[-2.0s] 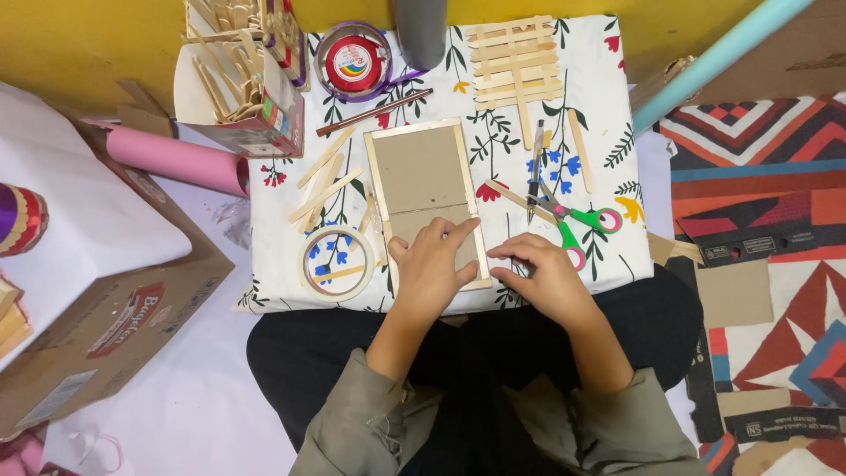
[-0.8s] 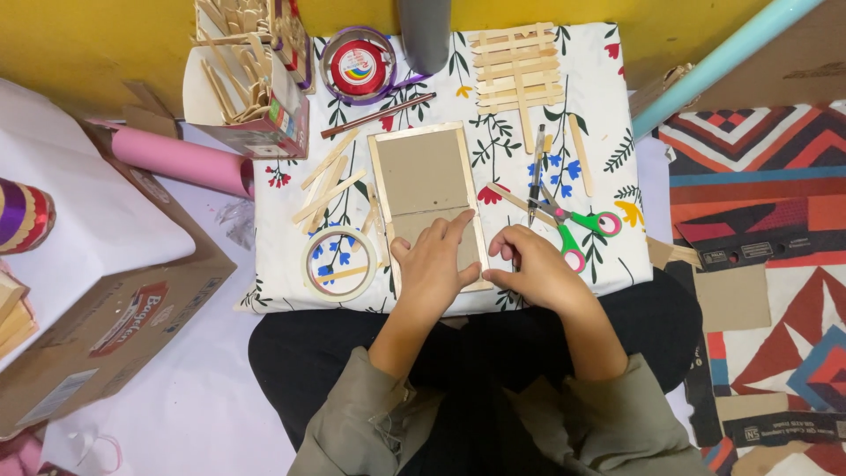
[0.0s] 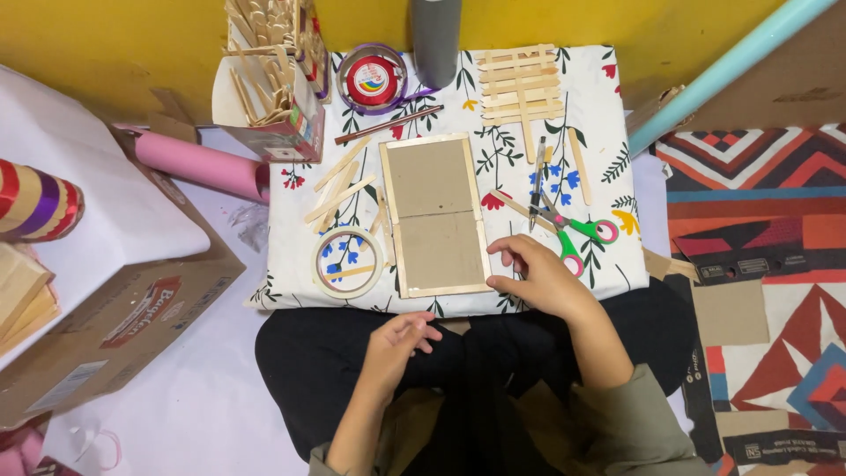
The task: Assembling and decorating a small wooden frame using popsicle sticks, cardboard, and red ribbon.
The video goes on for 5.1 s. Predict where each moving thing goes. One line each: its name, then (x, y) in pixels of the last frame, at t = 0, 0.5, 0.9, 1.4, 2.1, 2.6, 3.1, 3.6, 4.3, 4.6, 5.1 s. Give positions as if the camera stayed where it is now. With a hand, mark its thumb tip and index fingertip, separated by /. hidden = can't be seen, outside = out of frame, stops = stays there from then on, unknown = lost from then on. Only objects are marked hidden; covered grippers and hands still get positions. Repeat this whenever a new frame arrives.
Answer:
cardboard panel with popsicle stick border: (435, 214) (436, 217) (444, 263) (498, 302) (471, 259) (469, 243) stops
wooden popsicle stick: hidden hidden hidden hidden hidden hidden hidden (302, 119) (472, 242) (469, 236) (470, 233)
left hand: (419, 322)/(433, 318) (420, 292)/(428, 296) (395, 358)/(393, 343) (390, 278)/(403, 271) (379, 279)/(380, 257) (287, 177)/(280, 158) (243, 49)/(238, 38) (252, 116)/(223, 84) (433, 248)/(428, 238) (422, 233)/(425, 223) (432, 239)/(427, 228)
right hand: (494, 284)/(491, 255) (507, 293)/(501, 279) (551, 261)/(559, 226) (583, 295)/(574, 274) (472, 344)/(479, 324) (437, 365)/(436, 352) (449, 368)/(445, 367) (454, 386)/(445, 377) (512, 248)/(510, 237) (508, 241)/(506, 231) (518, 239)/(513, 230)

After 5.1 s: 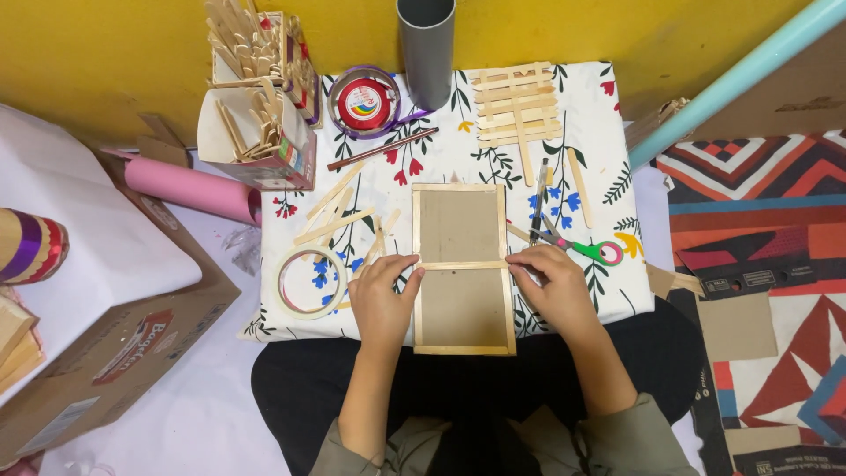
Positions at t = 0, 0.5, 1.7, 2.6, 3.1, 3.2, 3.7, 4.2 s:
left hand: (424, 271)/(419, 260) (411, 271)/(413, 257) (405, 283)/(420, 269) (412, 295)/(419, 267) (413, 293)/(418, 265) (413, 294)/(419, 266) (411, 292)/(418, 265) (360, 305)/(337, 284)
right hand: (512, 270)/(507, 260) (510, 266)/(507, 261) (527, 264)/(505, 270) (520, 268)/(504, 269) (508, 269)/(504, 265) (508, 270)/(507, 265) (517, 269)/(511, 261) (579, 270)/(579, 257)

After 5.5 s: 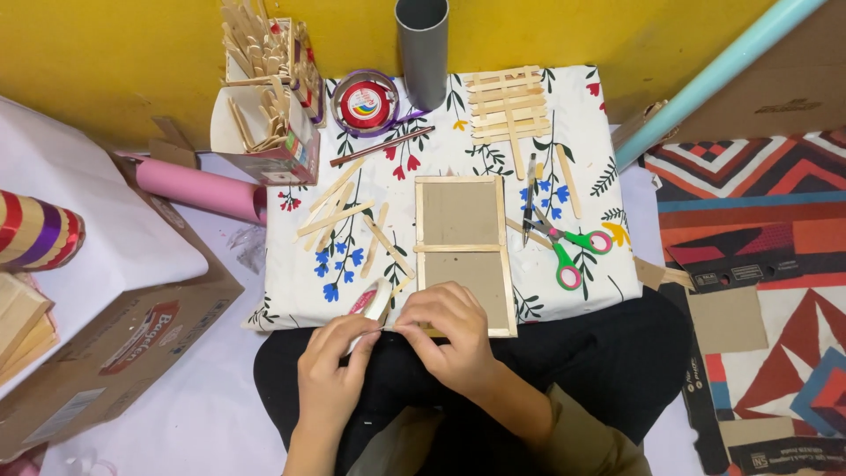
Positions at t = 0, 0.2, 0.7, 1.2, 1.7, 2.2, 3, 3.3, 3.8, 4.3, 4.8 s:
white tape roll: (368, 315) (383, 350) (405, 360) (411, 351) (425, 362) (423, 362) (415, 366) (414, 371) (415, 376) (415, 374) (389, 374)
green-handled scissors: (558, 237) (558, 237) (552, 236) (579, 292) (476, 384) (475, 381) (473, 362) (474, 368) (475, 381) (477, 380) (555, 356)
left hand: (375, 338)/(373, 328) (387, 356)/(389, 349) (405, 351)/(413, 357) (417, 347)/(422, 348) (443, 357)/(447, 360) (442, 357)/(446, 358) (437, 362)/(441, 356) (434, 365)/(440, 361) (435, 370)/(441, 371) (436, 369)/(440, 368) (398, 372)/(403, 372)
right hand: (398, 327)/(403, 326) (454, 321)/(460, 286) (565, 269)/(576, 237) (566, 329)/(565, 273) (456, 449)/(463, 393) (453, 439)/(472, 398) (451, 418)/(467, 360) (454, 430)/(464, 369) (472, 448)/(465, 390) (461, 441)/(480, 399) (534, 414)/(531, 366)

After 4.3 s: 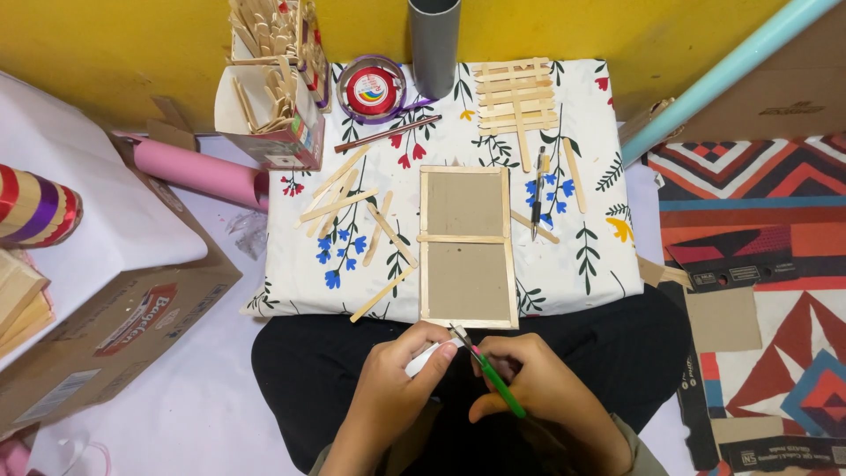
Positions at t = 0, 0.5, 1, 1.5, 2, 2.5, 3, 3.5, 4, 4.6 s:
wooden popsicle stick: (461, 239) (461, 239) (461, 239) (461, 239) (461, 239) (461, 239) (461, 239) (479, 233) (518, 264) (522, 274)
white tape roll: (427, 356) (400, 355) (421, 321) (391, 312) (450, 341) (335, 255) (353, 247) stops
green-handled scissors: (486, 365) (567, 343) (488, 352) (551, 324) (496, 355) (645, 276) (644, 286) (639, 294) (621, 275) (626, 279)
small piece of white tape: hidden hidden (456, 343) (436, 322) (505, 288) (566, 259) (568, 279) (562, 291) (544, 276) (544, 274)
left hand: (447, 351)/(450, 351) (408, 354)/(412, 354) (451, 350)/(436, 308) (435, 338)/(404, 296) (459, 361)/(462, 326) (363, 286)/(361, 253) (384, 269)/(352, 223) (478, 240)/(478, 232) (508, 269)/(524, 257) (516, 282)/(532, 265)
right hand: (469, 424)/(488, 384) (545, 400)/(541, 353) (486, 365)/(492, 329) (505, 342)/(518, 315) (489, 364)/(480, 346) (578, 277)/(609, 262) (582, 272)/(615, 272) (576, 283)/(610, 282) (553, 267)/(591, 266) (550, 264)/(589, 269)

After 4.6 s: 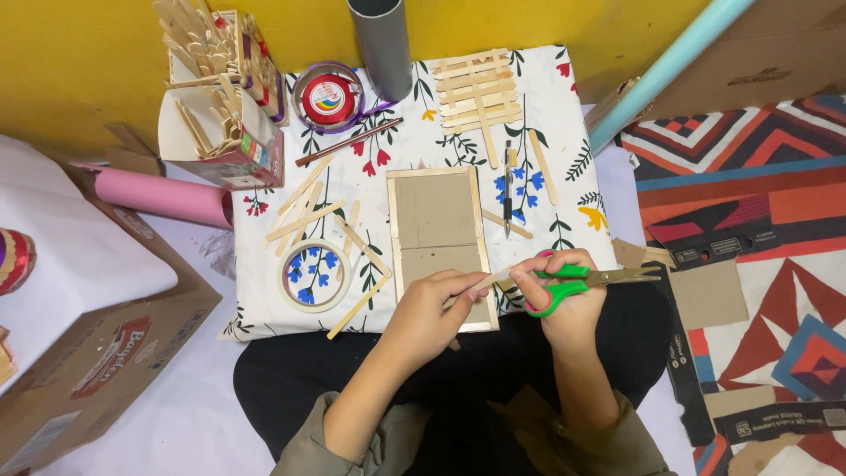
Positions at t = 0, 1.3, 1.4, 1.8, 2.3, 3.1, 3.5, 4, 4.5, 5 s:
wooden popsicle stick: (478, 287) (479, 287) (480, 286) (479, 293) (482, 305) (479, 310) (492, 278) (494, 260) stops
white tape roll: (313, 275) (313, 275) (313, 275) (313, 275) (313, 275) (313, 275) (309, 272) (300, 268) (428, 314) (435, 353)
green-handled scissors: (586, 280) (557, 302) (554, 303) (552, 315) (592, 289) (576, 287) (599, 257) (622, 253) (560, 310) (550, 319)
left hand: (472, 296)/(489, 276) (473, 298)/(486, 277) (473, 295)/(485, 275) (489, 287)/(500, 283) (493, 299)/(510, 299) (494, 303)/(506, 313) (352, 285)/(342, 269) (315, 288)/(305, 280) (455, 359)/(439, 346) (444, 349)/(447, 359)
right hand: (510, 271)/(548, 273) (503, 269)/(535, 284) (501, 269)/(532, 285) (499, 280)/(527, 295) (518, 278)/(557, 273) (511, 300)/(540, 285) (540, 252)/(569, 255) (574, 230)/(599, 241) (483, 323)/(515, 302) (480, 331)/(508, 313)

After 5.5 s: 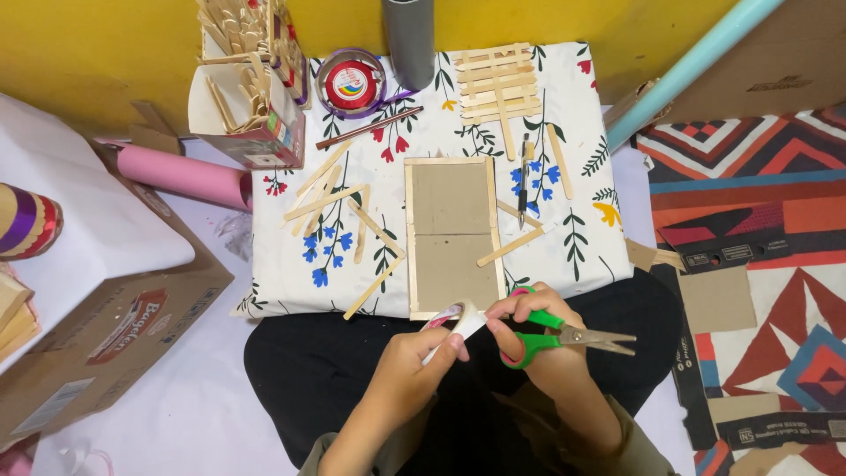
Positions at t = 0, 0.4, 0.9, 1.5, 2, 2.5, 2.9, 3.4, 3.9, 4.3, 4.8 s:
wooden popsicle stick: (510, 246) (510, 246) (510, 246) (510, 246) (510, 246) (510, 246) (510, 246) (510, 246) (510, 246) (511, 253) (495, 261)
white tape roll: (447, 331) (435, 310) (447, 308) (445, 309) (435, 306) (331, 254) stops
green-handled scissors: (558, 337) (528, 353) (497, 363) (493, 361) (487, 351) (505, 310) (489, 323) (561, 195) stops
small piece of white tape: hidden hidden hidden hidden (476, 318) (480, 291) (461, 313) (471, 313) (481, 312) hidden hidden
left hand: (455, 342)/(460, 364) (447, 344)/(442, 352) (460, 340)/(455, 350) (460, 340)/(448, 351) (451, 336)/(443, 341) (367, 267)/(354, 258) (464, 312)/(461, 313) (429, 313)/(409, 263) (474, 310)/(464, 260) (459, 311)/(429, 256) (441, 317)/(440, 298)
right hand: (490, 325)/(517, 320) (498, 401)/(492, 327) (479, 427)/(480, 362) (479, 428)/(487, 379) (467, 412)/(475, 347) (486, 342)/(505, 294) (484, 353)/(493, 305) (565, 239)/(586, 197) (486, 315)/(491, 302) (514, 280)/(515, 273) (516, 261)/(514, 233)

